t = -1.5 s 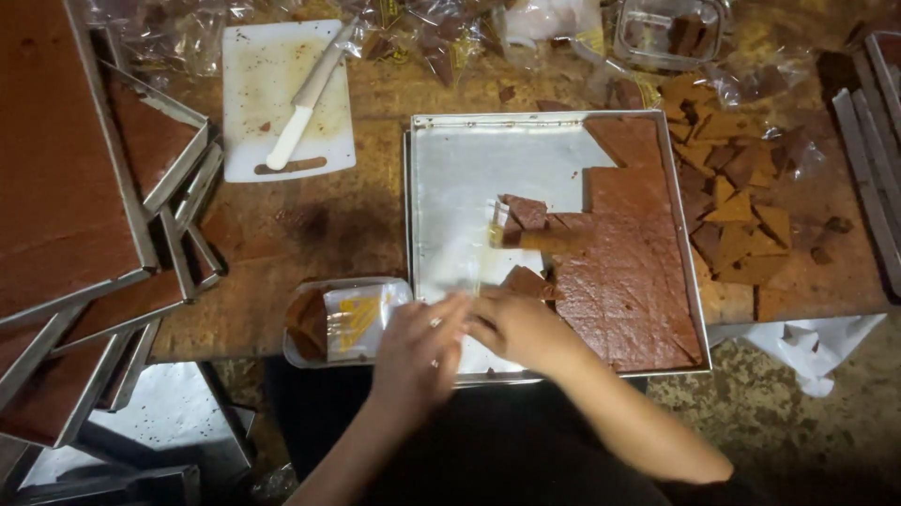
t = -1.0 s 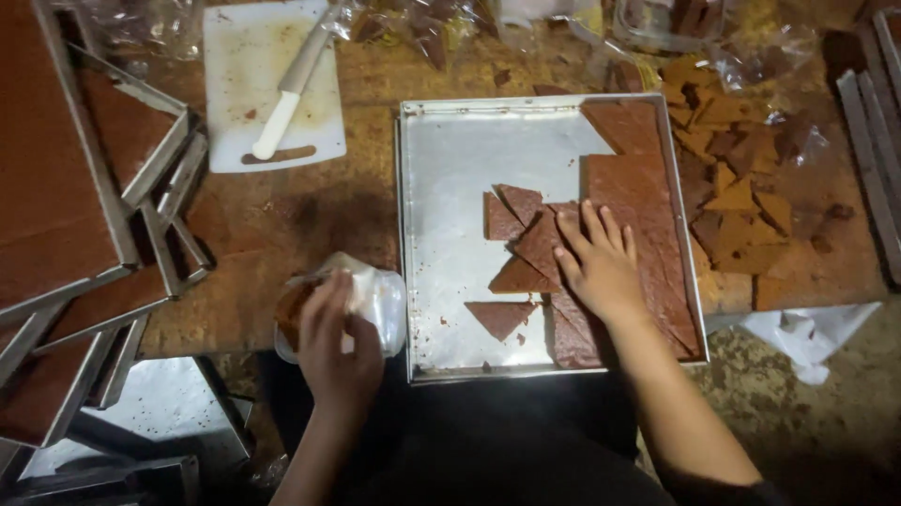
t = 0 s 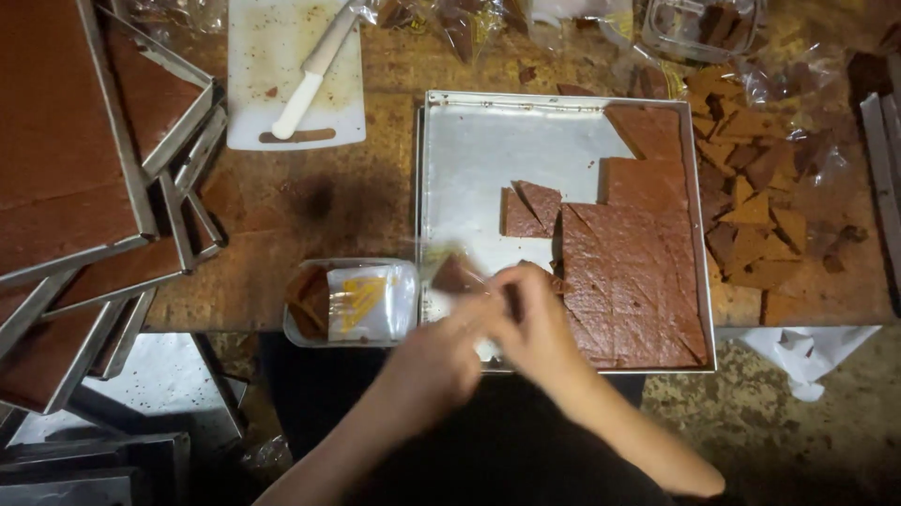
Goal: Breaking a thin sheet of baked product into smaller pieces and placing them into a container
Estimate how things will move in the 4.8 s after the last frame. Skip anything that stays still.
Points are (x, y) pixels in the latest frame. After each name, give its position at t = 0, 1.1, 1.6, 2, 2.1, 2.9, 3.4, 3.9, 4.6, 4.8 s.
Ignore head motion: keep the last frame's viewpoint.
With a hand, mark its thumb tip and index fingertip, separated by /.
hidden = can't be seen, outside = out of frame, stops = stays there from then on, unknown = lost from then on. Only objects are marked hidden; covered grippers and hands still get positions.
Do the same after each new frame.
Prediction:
brown baked triangle: (538, 201) (445, 312) hidden hidden hidden hidden hidden hidden hidden hidden
brown baked triangle: (518, 216) (518, 216) (518, 216) (476, 215) (474, 239) hidden hidden hidden hidden hidden
brown baked triangle: (528, 280) (528, 280) (528, 280) (528, 280) (528, 280) (528, 280) (449, 289) hidden hidden hidden
brown baked triangle: (510, 313) (510, 313) (510, 313) (510, 313) (510, 313) (510, 313) (510, 313) (510, 313) (497, 287) hidden
left hand: (463, 338)/(493, 305) (418, 334)/(430, 287) (405, 324)/(406, 311) (404, 323)/(402, 311) (399, 319)/(402, 305) (407, 338)/(409, 335) (426, 316)/(444, 280) (413, 327)/(408, 311) (493, 356)/(496, 322) (406, 339)/(406, 313)
right hand: (480, 310)/(478, 286) (491, 309)/(474, 297) (516, 212)/(515, 164) (473, 231)/(472, 188) (480, 254)/(468, 219) (564, 273)/(517, 230) (478, 311)/(463, 293) (549, 297)/(535, 261) (498, 294)/(488, 249) (565, 211)/(604, 173)

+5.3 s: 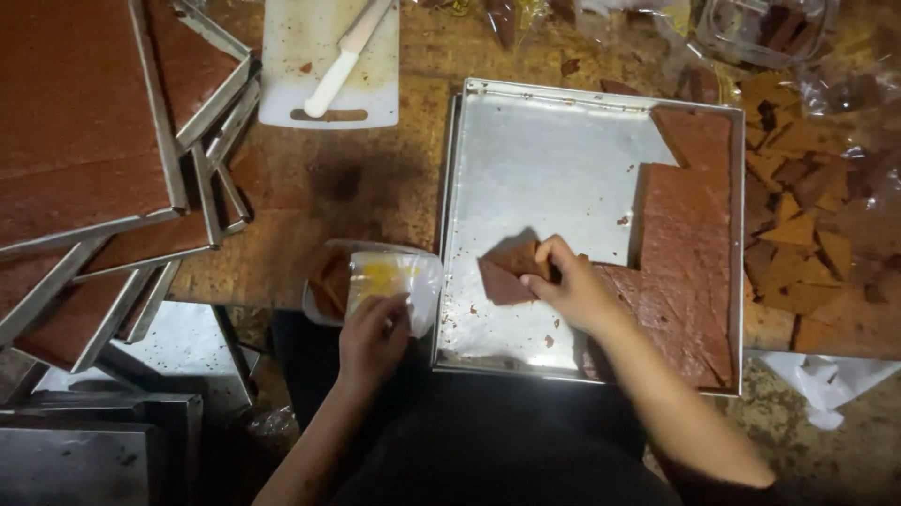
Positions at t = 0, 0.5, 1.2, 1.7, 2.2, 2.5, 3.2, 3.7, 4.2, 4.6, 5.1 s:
brown baked triangle: (507, 278) (489, 263) hidden hidden hidden hidden hidden hidden hidden hidden hidden
brown baked triangle: hidden hidden hidden hidden (596, 282) (560, 251) hidden hidden hidden hidden hidden
brown baked triangle: hidden hidden hidden hidden hidden (554, 296) (554, 296) (554, 296) (494, 296) (469, 300) hidden
left hand: (408, 310)/(408, 299) (489, 322)/(515, 290) (438, 311)/(451, 288) (433, 315)/(431, 298) (428, 302)/(427, 294) (436, 292)/(442, 281) (478, 322)/(503, 289) (433, 318)/(423, 316) (443, 322)/(464, 269) (446, 303)/(457, 247) (458, 325)/(483, 301)
right hand: (525, 279)/(538, 254) (521, 307)/(509, 296) (510, 316)/(492, 283) (655, 237)/(669, 177) (587, 294)/(589, 264) (560, 282)/(567, 275) (503, 317)/(493, 305) (609, 263)/(608, 212) (521, 326)/(492, 287) (511, 323)/(474, 300) (573, 295)/(568, 279)

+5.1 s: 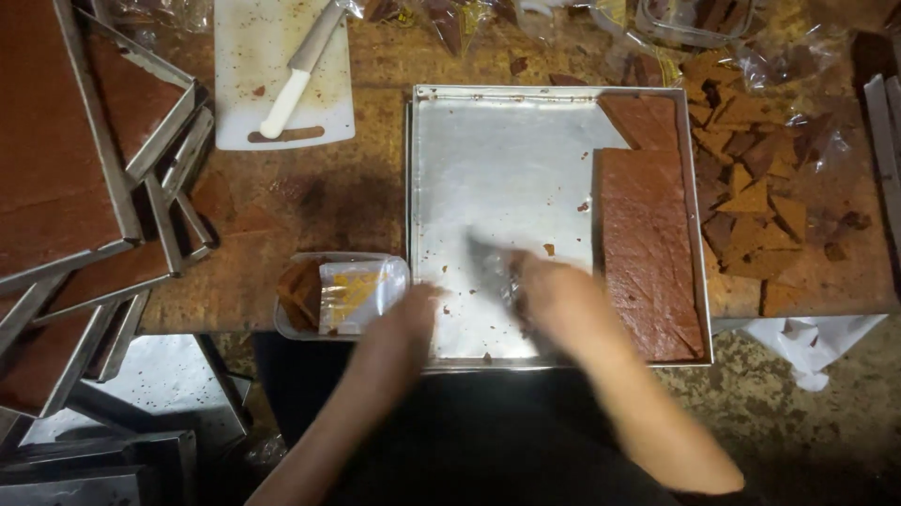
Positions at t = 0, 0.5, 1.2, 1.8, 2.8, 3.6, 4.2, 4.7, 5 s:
brown baked triangle: hidden hidden hidden hidden hidden (446, 333) (446, 333) (403, 288) hidden
left hand: (429, 326)/(450, 300) (401, 309)/(399, 304) (445, 311)/(458, 266) (399, 312)/(395, 306) (393, 328)/(388, 316) (413, 322)/(429, 267) (409, 321)/(395, 316) (395, 305)/(401, 258) (431, 313)/(445, 277)
right hand: (532, 283)/(527, 268) (556, 347)/(565, 336) (494, 317)/(465, 286) (512, 291)/(515, 237) (615, 120)/(646, 85) (493, 304)/(474, 276) (515, 281)/(511, 229) (447, 314)/(413, 285) (458, 314)/(424, 275)

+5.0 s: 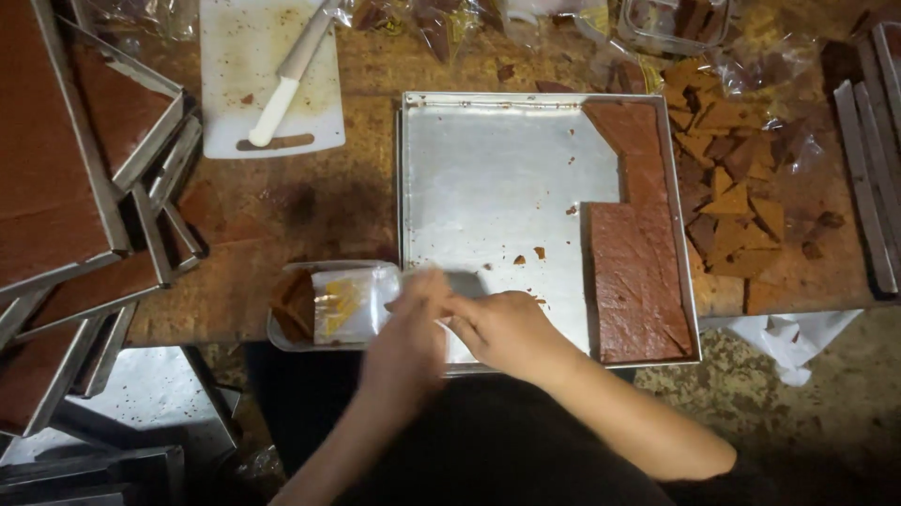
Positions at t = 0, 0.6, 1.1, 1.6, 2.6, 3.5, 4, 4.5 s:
brown baked triangle: hidden hidden (514, 265) (474, 311) hidden hidden hidden hidden
brown baked triangle: hidden hidden hidden (503, 276) (458, 300) hidden hidden hidden
brown baked triangle: hidden hidden hidden hidden hidden (597, 271) (468, 291) hidden
left hand: (431, 318)/(445, 283) (392, 330)/(393, 327) (406, 330)/(423, 287) (436, 314)/(442, 256) (403, 324)/(417, 288) (384, 328)/(384, 323) (451, 319)/(467, 269) (405, 332)/(396, 328)
right hand: (458, 319)/(423, 281) (576, 237)/(607, 199) (523, 280)/(514, 256) (505, 330)/(481, 314) (471, 326)/(450, 294) (587, 310)/(580, 271) (499, 319)/(475, 298) (577, 218)/(600, 172)

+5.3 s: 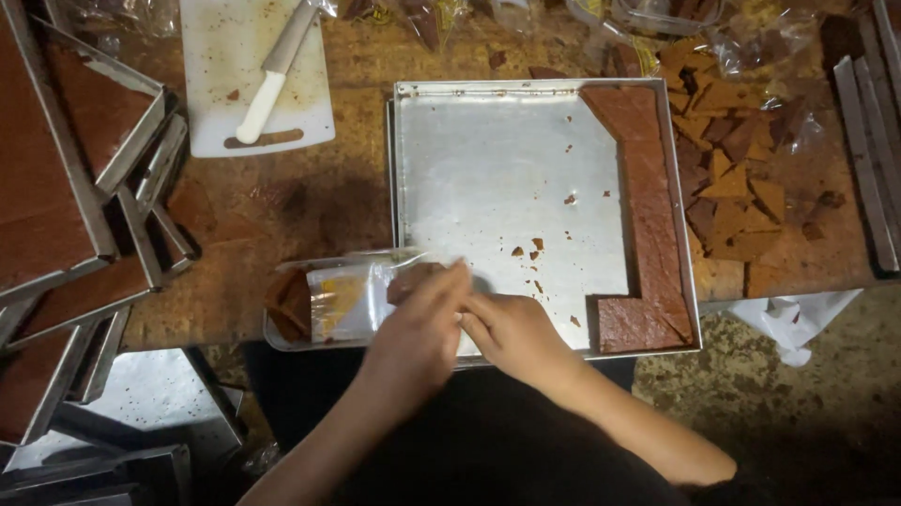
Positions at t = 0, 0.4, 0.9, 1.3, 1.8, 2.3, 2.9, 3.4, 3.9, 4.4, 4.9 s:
brown baked triangle: hidden hidden (593, 308) (519, 278) hidden hidden hidden hidden hidden hidden hidden
brown baked triangle: hidden hidden hidden hidden (540, 297) (530, 278) hidden hidden hidden hidden hidden
brown baked triangle: hidden hidden hidden hidden hidden hidden hidden hidden hidden (587, 244) (555, 240)
clear plastic bag with yellow print: hidden hidden hidden hidden (453, 259) (453, 259) (429, 256) (442, 284) (456, 295) (466, 315) (460, 310)
left hand: (451, 322)/(470, 289) (392, 321)/(384, 305) (406, 327)/(409, 322) (425, 330)/(445, 291) (401, 322)/(393, 301) (412, 316)/(418, 296) (491, 284)/(470, 265) (465, 343)/(465, 341) (453, 331)/(468, 317) (439, 333)/(463, 318) (421, 339)/(438, 286)
right hand: (472, 322)/(447, 284) (622, 212)/(662, 157) (580, 333)/(573, 304) (523, 294)/(531, 264) (606, 231)/(622, 170) (543, 293)/(534, 266) (660, 149)/(708, 80) (555, 156)/(573, 104) (478, 287)/(456, 236) (535, 292)/(535, 252) (582, 260)/(579, 236)

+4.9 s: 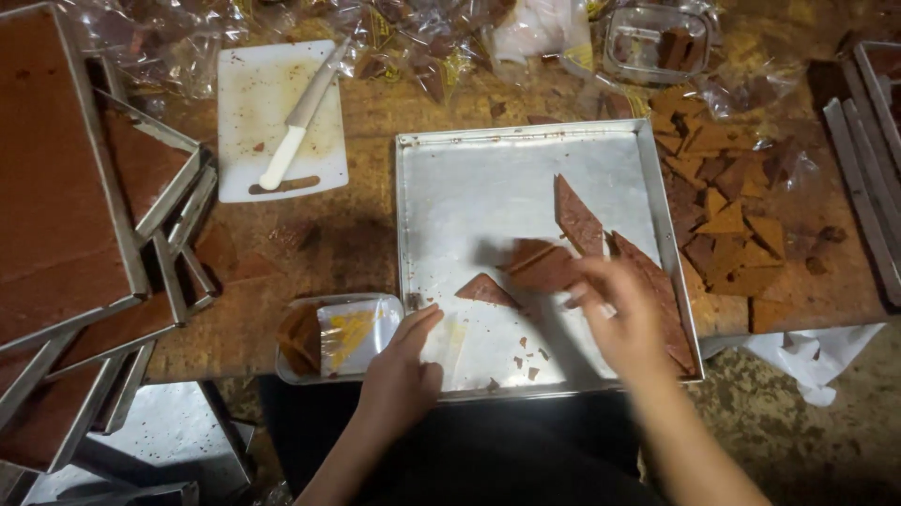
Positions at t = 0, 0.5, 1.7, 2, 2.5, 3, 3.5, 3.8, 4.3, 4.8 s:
brown baked triangle: (527, 254) (527, 254) (527, 254) (514, 265) (494, 281) hidden hidden hidden hidden hidden
brown baked triangle: (549, 271) (514, 294) (423, 339) (533, 249) hidden hidden hidden hidden hidden hidden
brown baked triangle: (584, 235) (584, 235) (584, 235) (584, 235) (584, 235) (584, 235) (572, 243) (511, 275) (510, 349) hidden
brown baked triangle: (569, 204) (569, 204) (569, 204) (569, 204) (569, 204) (569, 204) (547, 233) (534, 227) (534, 227) (534, 219)
clear plastic bag with yellow print: (450, 337) (423, 274) (379, 314) (513, 257) hidden hidden hidden hidden hidden hidden
clear plastic bag with yellow print: hidden hidden hidden hidden hidden hidden (357, 327) (381, 315) (504, 345) hidden
left hand: (423, 367)/(440, 316) (435, 315)/(445, 273) (409, 360)/(426, 313) (412, 353)/(413, 327) (397, 358)/(407, 325) (399, 360)/(394, 338) (404, 357)/(408, 341) (432, 348)/(450, 312) (449, 373)/(471, 346) (385, 360)/(394, 348)
right hand: (575, 290)/(572, 267) (535, 314)/(526, 294) (446, 349)/(430, 336) (548, 263)/(548, 233) (512, 298)/(520, 291) (636, 175)/(665, 157) (585, 262)/(570, 256) (519, 287)/(505, 260) (538, 310)/(508, 304) (529, 234)/(541, 230)

